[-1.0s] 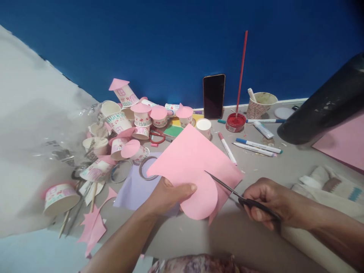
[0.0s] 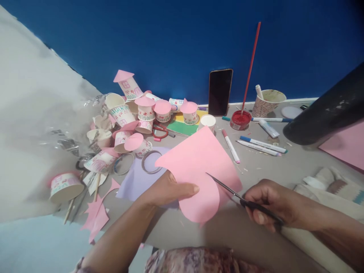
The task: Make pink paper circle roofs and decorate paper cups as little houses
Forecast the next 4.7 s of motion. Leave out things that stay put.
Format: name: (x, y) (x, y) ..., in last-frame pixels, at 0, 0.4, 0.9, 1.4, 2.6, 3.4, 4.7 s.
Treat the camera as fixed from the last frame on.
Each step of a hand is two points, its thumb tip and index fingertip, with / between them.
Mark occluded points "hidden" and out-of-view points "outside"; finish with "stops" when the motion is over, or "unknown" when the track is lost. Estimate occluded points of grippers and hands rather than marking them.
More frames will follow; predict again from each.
black-handled scissors: (243, 201) (243, 202) (243, 204) (245, 209) (246, 212) (242, 198) (240, 187)
pink paper circle: (200, 198) (199, 200) (198, 204) (198, 211) (198, 217) (201, 193) (201, 174)
pink paper sheet with cutouts: (202, 159) (204, 161) (207, 167) (211, 176) (214, 185) (221, 181) (223, 172)
left hand: (200, 190)/(196, 183) (199, 194)/(194, 184) (199, 197)/(196, 189) (202, 205)/(212, 182) (202, 212)/(217, 189) (203, 190)/(201, 190) (201, 162)/(197, 175)
right hand: (250, 221)/(256, 227) (249, 223)/(260, 228) (251, 229)/(263, 233) (250, 230)/(266, 235) (251, 235)/(269, 238) (241, 214)/(256, 221) (244, 196)/(255, 210)

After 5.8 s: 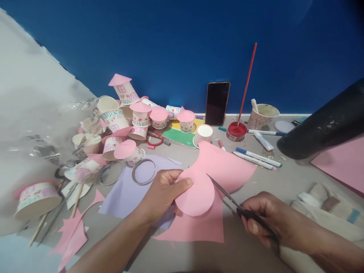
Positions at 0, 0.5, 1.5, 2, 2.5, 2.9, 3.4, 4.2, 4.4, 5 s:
black-handled scissors: (239, 209) (240, 210) (241, 215) (241, 217) (240, 218) (241, 219) (241, 220) (243, 225) stops
pink paper circle: (195, 193) (196, 196) (196, 204) (196, 209) (196, 212) (196, 213) (196, 216) (195, 225) (195, 226) (195, 228)
pink paper sheet with cutouts: (217, 199) (216, 208) (209, 232) (207, 240) (206, 245) (206, 245) (208, 248) (213, 250) (214, 250) (216, 249)
left hand: (196, 179)/(192, 191) (197, 183)/(192, 197) (200, 190)/(189, 203) (200, 195)/(186, 208) (199, 198)/(185, 208) (198, 199)/(185, 209) (199, 203)/(183, 211) (201, 211)/(187, 219) unknown
right hand: (243, 226)/(256, 236) (242, 226)/(254, 239) (243, 236)/(255, 243) (241, 235)/(254, 247) (241, 240)/(254, 249) (241, 239)/(255, 249) (243, 242)/(255, 253) (255, 245)/(255, 259) (254, 247)/(255, 258) (249, 248)/(256, 260)

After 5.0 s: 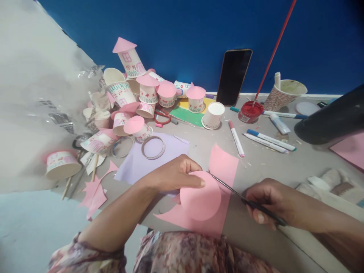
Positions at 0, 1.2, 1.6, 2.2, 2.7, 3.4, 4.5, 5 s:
black-handled scissors: (245, 199) (246, 204) (245, 204) (244, 195) (256, 162) (246, 178) hidden (244, 187)
pink paper circle: (201, 196) (199, 203) (203, 197) (208, 191) (212, 184) (222, 186) (206, 173) (205, 182)
pink paper sheet with cutouts: (218, 215) (221, 197) (204, 212) stops
left hand: (208, 186)/(192, 188) (203, 192)/(193, 195) unknown
right hand: (249, 217)/(254, 226) (257, 221)/(255, 231) (257, 220)/(256, 234) (246, 213)/(254, 222) (249, 176)/(241, 174) (238, 203)/(245, 196) unknown

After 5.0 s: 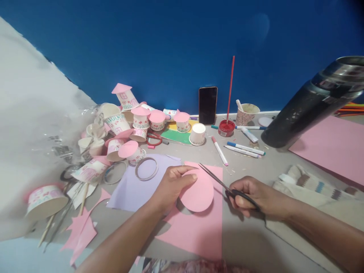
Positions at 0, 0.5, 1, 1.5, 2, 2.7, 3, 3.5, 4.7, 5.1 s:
black-handled scissors: (230, 190) (228, 191) (227, 192) (227, 193) (227, 193) (228, 195) (228, 196) (228, 200) (236, 167) (238, 174)
pink paper circle: (197, 191) (198, 189) (198, 189) (198, 190) (198, 190) (196, 192) (195, 194) (191, 198) (197, 170) (198, 171)
left hand: (200, 177)/(203, 177) (199, 176)/(202, 176) (198, 176)/(201, 181) (198, 177)/(201, 182) (199, 177)/(203, 178) (201, 178)/(203, 178) (199, 179)/(201, 183) (198, 184)/(199, 187) (197, 174)/(199, 159) (198, 172)/(199, 161)
right hand: (233, 201)/(239, 210) (231, 202)/(240, 211) (228, 207)/(239, 210) (226, 209)/(238, 211) (225, 211)/(238, 210) (229, 211)/(239, 215) (229, 214)/(240, 216) (229, 217)/(244, 218) (245, 174)/(248, 168) (246, 180)/(252, 180)

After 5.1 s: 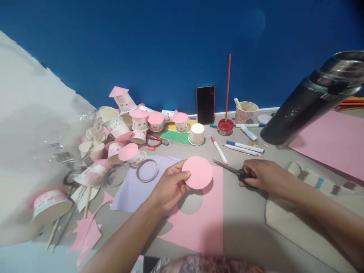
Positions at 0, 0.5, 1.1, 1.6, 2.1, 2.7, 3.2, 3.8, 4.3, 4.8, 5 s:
pink paper circle: (197, 172) (217, 188) (221, 183) (223, 186) (221, 183) (222, 183) (221, 188) (223, 189) (224, 185) (224, 186) (220, 179)
left hand: (198, 173)/(199, 162) (219, 185)/(214, 173) (226, 191)/(218, 172) (223, 188)/(220, 183) (218, 180)/(215, 187) (217, 181)/(214, 188) (216, 183)/(211, 190) (221, 184)/(214, 190) (235, 197)/(220, 188) (233, 199)/(218, 189) (229, 193)/(217, 185)
right hand: (246, 178)/(252, 178) (235, 188)/(225, 177) (227, 183)/(231, 181) (227, 184)/(228, 176) (224, 183)/(226, 179) (224, 188)/(228, 193) (224, 187)/(231, 190) (226, 195)/(223, 185) (226, 194)/(224, 186) (226, 196)/(223, 186) (228, 189)/(227, 175)

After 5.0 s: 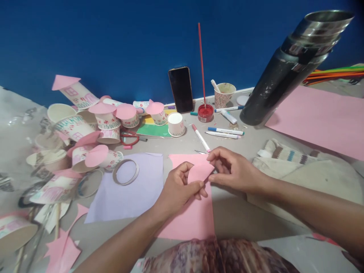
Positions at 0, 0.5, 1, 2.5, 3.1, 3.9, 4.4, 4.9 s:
black-handled scissors: (204, 153) (204, 153) (218, 158) (211, 174) (207, 177) (208, 177) (209, 178) (209, 180)
pink paper circle: (201, 170) (203, 172) (180, 154) (170, 150) (178, 154) (179, 155) (177, 156) (176, 158)
left hand: (210, 183)/(199, 176) (201, 172)/(197, 174) (178, 158)/(177, 161) (165, 153)/(167, 155) (174, 156)/(176, 157) (175, 158)/(178, 157) (176, 156)/(180, 158) (176, 157)/(178, 164)
right hand: (209, 179)/(208, 164) (216, 165)/(213, 171) (226, 162)/(229, 160) (214, 190)/(219, 187) (206, 192)/(217, 188) (208, 191)/(219, 191) (208, 191)/(220, 192) (207, 191)/(222, 192)

